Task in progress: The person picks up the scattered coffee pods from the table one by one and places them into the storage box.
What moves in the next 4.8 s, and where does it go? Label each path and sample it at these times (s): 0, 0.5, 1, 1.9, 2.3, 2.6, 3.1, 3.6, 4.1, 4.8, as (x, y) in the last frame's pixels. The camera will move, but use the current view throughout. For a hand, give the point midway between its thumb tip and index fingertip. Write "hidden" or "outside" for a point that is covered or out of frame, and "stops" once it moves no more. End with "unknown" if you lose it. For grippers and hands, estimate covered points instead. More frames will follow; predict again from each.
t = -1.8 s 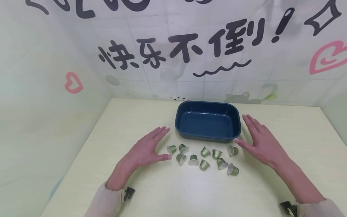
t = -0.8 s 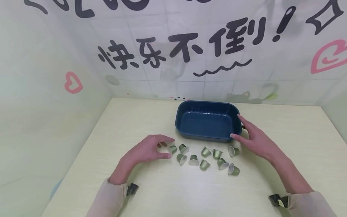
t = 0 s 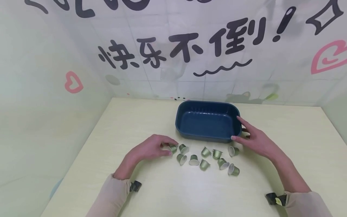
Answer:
green coffee pod: (173, 149) (173, 149) (173, 150) (173, 144) (174, 140) (176, 137) (179, 135) (182, 133) (185, 130) (187, 127)
left hand: (170, 150) (170, 151) (170, 152) (171, 145) (171, 141) (174, 139) (177, 137) (179, 134) (183, 131) (185, 127)

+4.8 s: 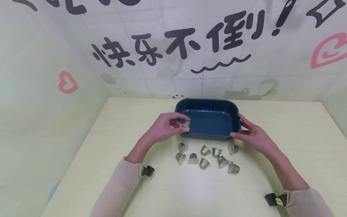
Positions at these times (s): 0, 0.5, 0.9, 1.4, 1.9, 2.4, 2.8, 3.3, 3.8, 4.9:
green coffee pod: (185, 126) (187, 121) (188, 120) (191, 120) (194, 116) (199, 115) (202, 116) (203, 114) (207, 116) (208, 119)
left hand: (183, 126) (185, 121) (186, 120) (189, 120) (191, 117) (197, 116) (199, 116) (201, 115) (204, 116) (205, 120)

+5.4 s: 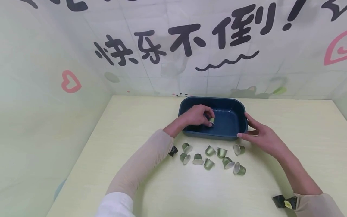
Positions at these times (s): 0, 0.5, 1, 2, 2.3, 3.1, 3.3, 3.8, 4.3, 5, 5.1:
left hand: (208, 122) (208, 122) (208, 122) (208, 121) (206, 118) (210, 117) (209, 118) (203, 120) (197, 124) (190, 135) (189, 136)

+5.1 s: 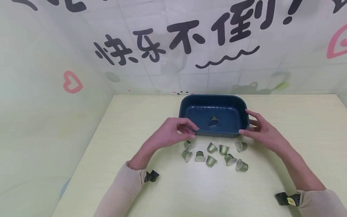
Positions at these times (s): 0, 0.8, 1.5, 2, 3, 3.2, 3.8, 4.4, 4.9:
left hand: (190, 134) (188, 141) (186, 144) (186, 145) (186, 147) (186, 146) (184, 143) (186, 145) (186, 145)

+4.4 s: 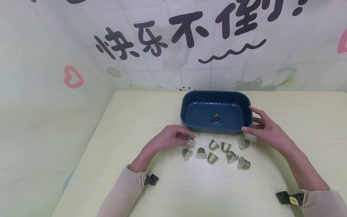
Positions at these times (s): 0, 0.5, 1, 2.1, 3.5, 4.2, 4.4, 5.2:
green coffee pod: (190, 141) (192, 142) (192, 142) (192, 139) (196, 129) (197, 122) (197, 122) (199, 117)
left hand: (187, 142) (188, 142) (189, 143) (188, 138) (191, 128) (192, 121) (192, 121) (194, 116)

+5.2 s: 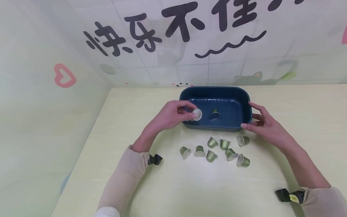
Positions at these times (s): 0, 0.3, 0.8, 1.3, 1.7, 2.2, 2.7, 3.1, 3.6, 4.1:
green coffee pod: (197, 115) (198, 113) (199, 112) (200, 112) (200, 113) (201, 112) (203, 112) (204, 115) stops
left hand: (191, 114) (193, 113) (195, 112) (196, 112) (197, 114) (198, 113) (199, 113) (200, 115) stops

